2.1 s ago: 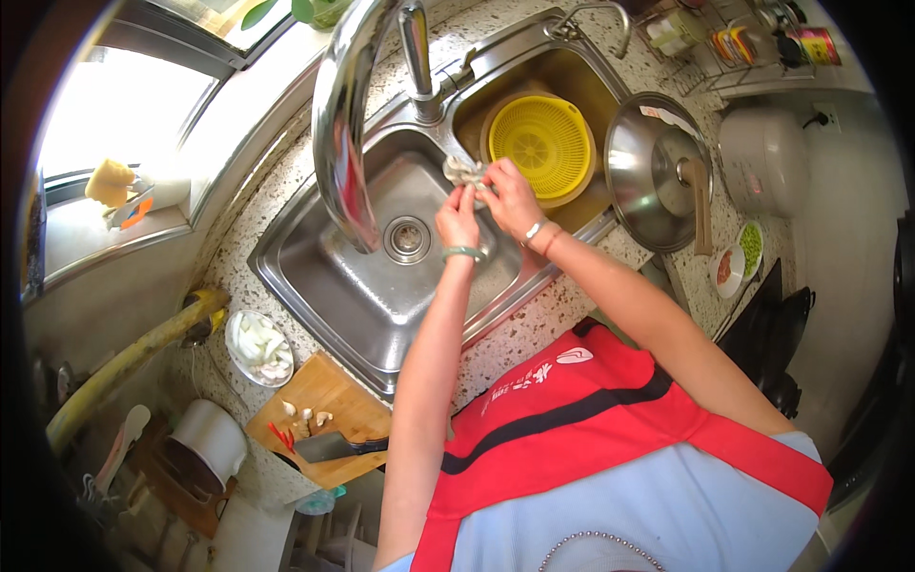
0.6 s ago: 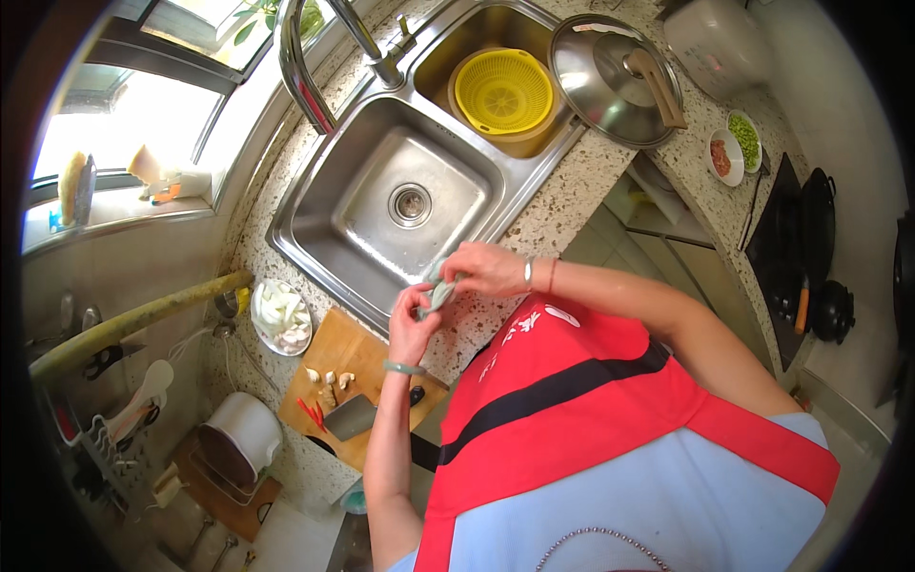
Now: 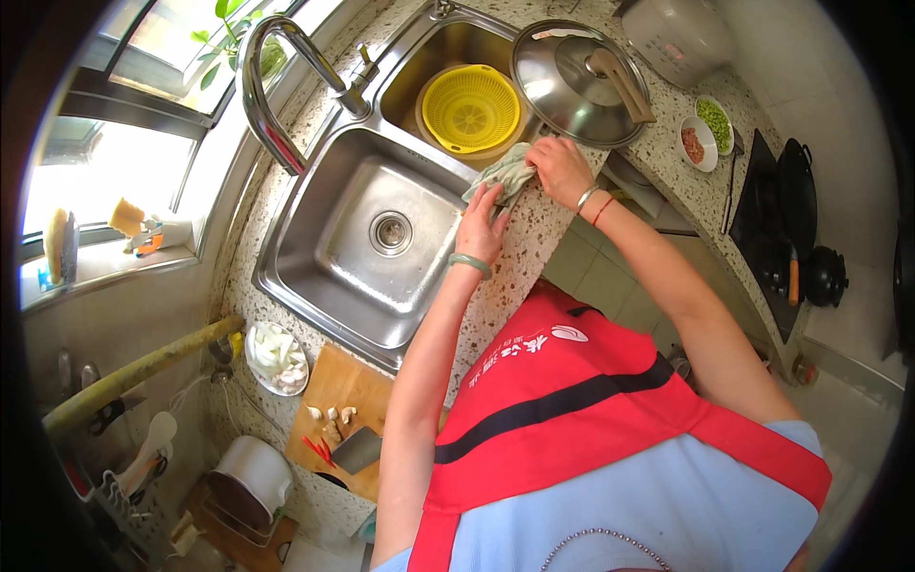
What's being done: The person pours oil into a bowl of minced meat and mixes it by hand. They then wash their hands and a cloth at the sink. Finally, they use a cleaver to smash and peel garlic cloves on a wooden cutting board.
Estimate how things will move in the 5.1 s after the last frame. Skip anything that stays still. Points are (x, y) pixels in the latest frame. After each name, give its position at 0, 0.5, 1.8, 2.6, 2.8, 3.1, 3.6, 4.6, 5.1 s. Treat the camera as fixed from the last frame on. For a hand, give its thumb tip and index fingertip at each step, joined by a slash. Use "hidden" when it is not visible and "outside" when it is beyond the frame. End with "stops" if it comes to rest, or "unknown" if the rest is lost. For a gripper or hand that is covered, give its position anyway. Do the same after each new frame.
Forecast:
pale green dishcloth: (502, 176) (486, 189) (487, 226) (485, 203) (469, 241) (432, 337) (422, 358) (567, 390) (648, 359)
left hand: (501, 213)/(500, 189) (485, 220)/(478, 196) (439, 337)/(414, 328) (436, 362)/(437, 348) (432, 322)/(436, 305) (392, 284)/(418, 266) (372, 299)/(359, 285) (501, 306)/(468, 230) (530, 298)/(521, 248)
right hand: (529, 172)/(527, 162) (500, 200)/(493, 179) (435, 338)/(422, 328) (508, 193)/(499, 188) (481, 210)/(478, 209) (444, 284)/(443, 256) (456, 278)/(472, 263) (617, 306)/(600, 288) (678, 289)/(678, 272)

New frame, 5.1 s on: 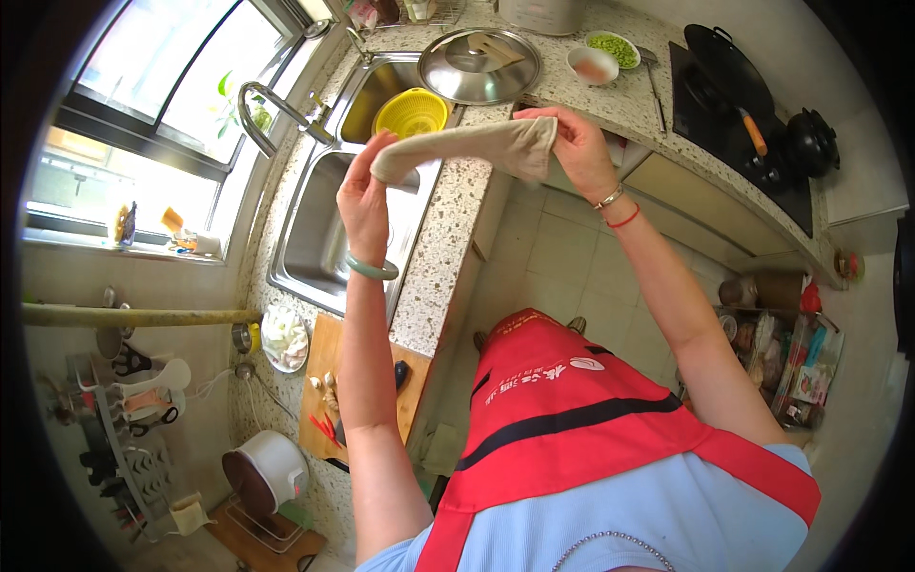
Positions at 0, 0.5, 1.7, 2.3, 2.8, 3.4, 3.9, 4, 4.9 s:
pale green dishcloth: (472, 146) (590, 164) (825, 207) (817, 151) (820, 132) (846, 139) (831, 139) stops
left hand: (391, 158)/(377, 132) (523, 142)/(546, 143) (810, 188)/(811, 160) (803, 150)/(803, 130) (798, 130)/(790, 107) (838, 130)/(837, 116) (828, 117)/(825, 111) (827, 111)/(824, 103) (824, 116)/(823, 112)
right hand: (539, 128)/(527, 114) (608, 150)/(588, 141) (820, 215)/(822, 210) (813, 163)/(814, 152) (811, 139)/(813, 123) (850, 148)/(852, 136) (837, 142)/(835, 136) (835, 140)/(833, 135) (820, 132)/(821, 126)

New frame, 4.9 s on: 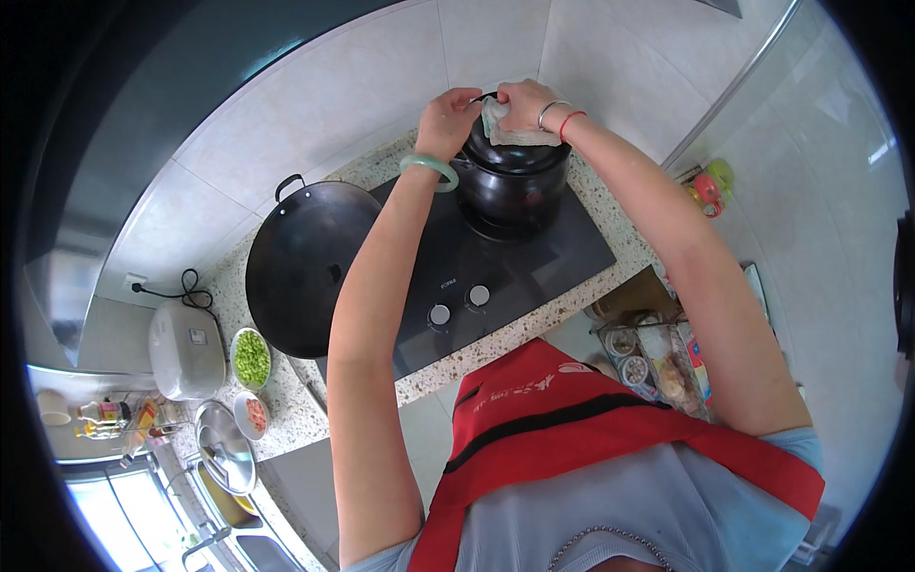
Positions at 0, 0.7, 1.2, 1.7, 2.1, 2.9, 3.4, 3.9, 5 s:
pale green dishcloth: (515, 127) (528, 88) (530, 98) (543, 81) (536, 99) (520, 122) (522, 111) (499, 195) (286, 525)
black pot lid: (516, 142) (510, 105) (509, 117) (519, 99) (516, 119) (517, 137) (502, 128) stops
left hand: (477, 104)/(476, 93) (444, 61)/(445, 68) (439, 62)/(440, 71) (434, 60)/(429, 68) (442, 69)/(444, 76) (451, 89)/(452, 92) (445, 96)/(442, 91) (446, 174)/(468, 163) (269, 526)/(261, 515)
right hand: (502, 125)/(502, 101) (507, 80)/(515, 65) (512, 86)/(517, 78) (521, 66)/(523, 67) (515, 93)/(524, 77) (507, 121)/(511, 98) (523, 92)/(524, 83) (498, 175)/(490, 176) (271, 523)/(265, 513)

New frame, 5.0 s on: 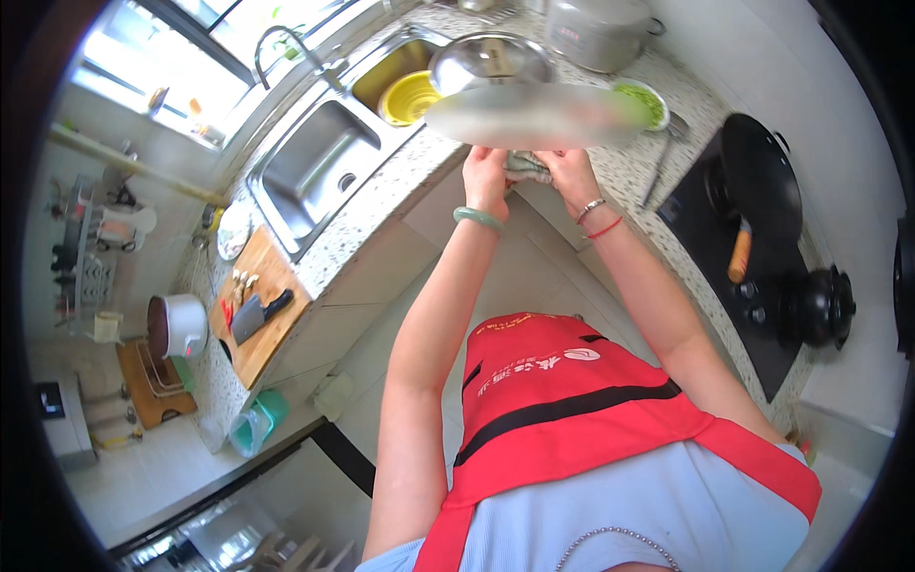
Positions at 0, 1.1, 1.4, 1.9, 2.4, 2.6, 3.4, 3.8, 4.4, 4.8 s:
pale green dishcloth: (526, 166) (428, 138) stops
cleaver with black handle: (254, 316) (254, 316) (254, 316) (264, 313) (280, 301) (283, 263) (294, 265) (302, 302) (303, 295) (295, 276)
garlic clove: hidden (242, 274) (242, 274) (242, 274) (242, 274) (237, 273) (199, 295) stops
left hand: (506, 139)/(502, 126) (363, 143)/(371, 145) (263, 197)/(276, 192) (229, 289)/(231, 287) (245, 279)/(243, 276) (258, 277)/(253, 272) (276, 307)/(268, 296) (261, 330)/(257, 325) (267, 318)/(268, 319) (277, 303)/(274, 303)
right hand: (531, 144)/(527, 134) (368, 131)/(371, 129) (265, 181)/(267, 191) (287, 315)/(282, 299) (311, 300)/(306, 286) (303, 290)/(307, 282) (307, 307)/(325, 305) (315, 330)/(333, 320) (318, 321)/(339, 317) (309, 311)/(328, 307)

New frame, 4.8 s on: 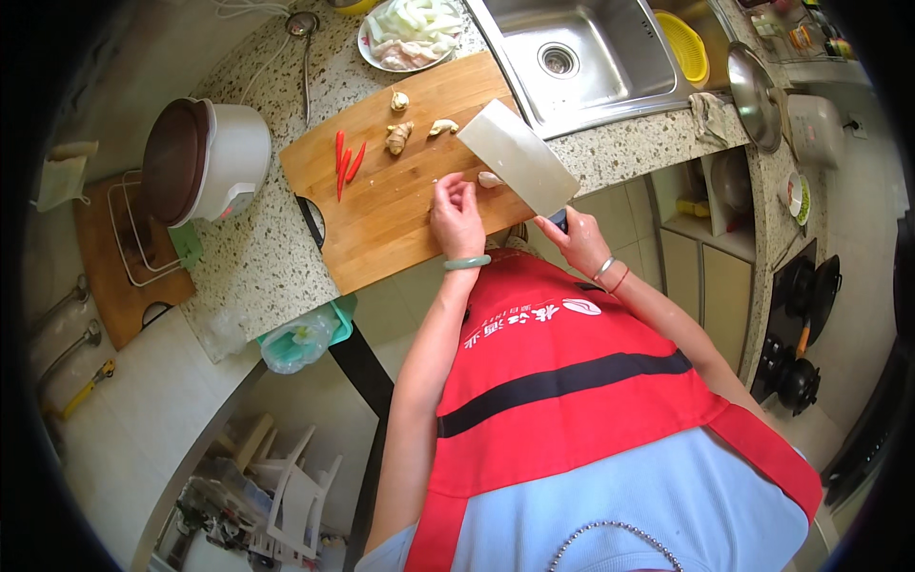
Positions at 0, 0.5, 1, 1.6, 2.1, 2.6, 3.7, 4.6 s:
cleaver with black handle: (519, 159) (496, 183) (503, 170) (530, 143) (519, 176) (489, 194) (518, 123) (474, 106)
garlic clove: (399, 102) (399, 102) (399, 102) (399, 102) (421, 130) hidden (479, 199) (462, 188)
left hand: (470, 183)/(459, 180) (460, 204)/(460, 209) (463, 209)/(463, 215) (457, 143)/(447, 140) (428, 133)/(419, 125) (453, 224)/(438, 216) (464, 215)/(457, 213) (454, 188)/(452, 186)
right hand: (537, 222)/(557, 224) (517, 236)/(545, 238) (525, 233)/(547, 237) (537, 209)/(556, 212) (545, 226)/(570, 217) (514, 251)/(539, 244) (537, 176)/(566, 182) (516, 141)/(536, 133)

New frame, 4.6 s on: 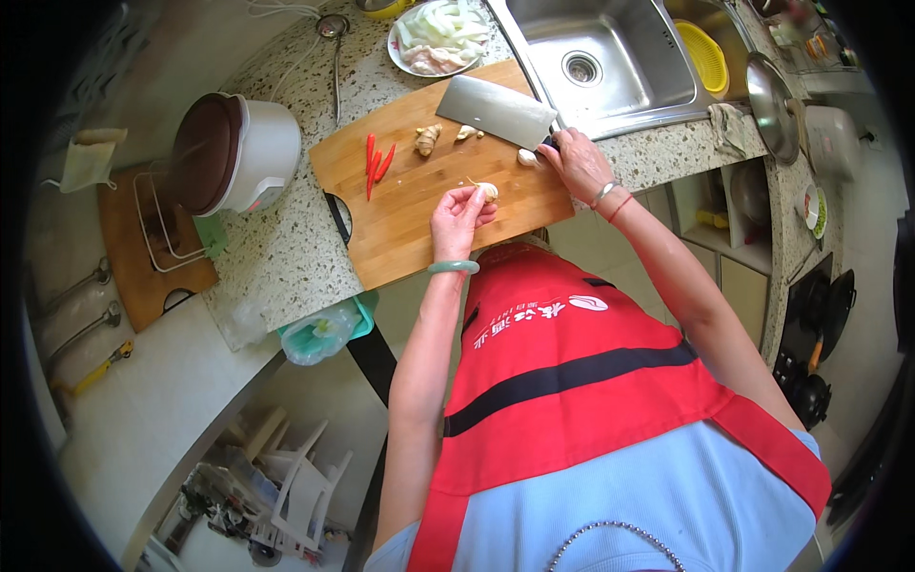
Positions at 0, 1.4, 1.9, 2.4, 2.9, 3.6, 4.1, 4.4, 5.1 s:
right hand: (539, 147)/(558, 141) (496, 193)/(492, 185) (495, 201)/(495, 188) (499, 191)/(490, 181) (499, 201)/(488, 176) (494, 201)/(479, 184) (496, 199)/(488, 177) (499, 197)/(490, 176) (497, 191)/(491, 170)

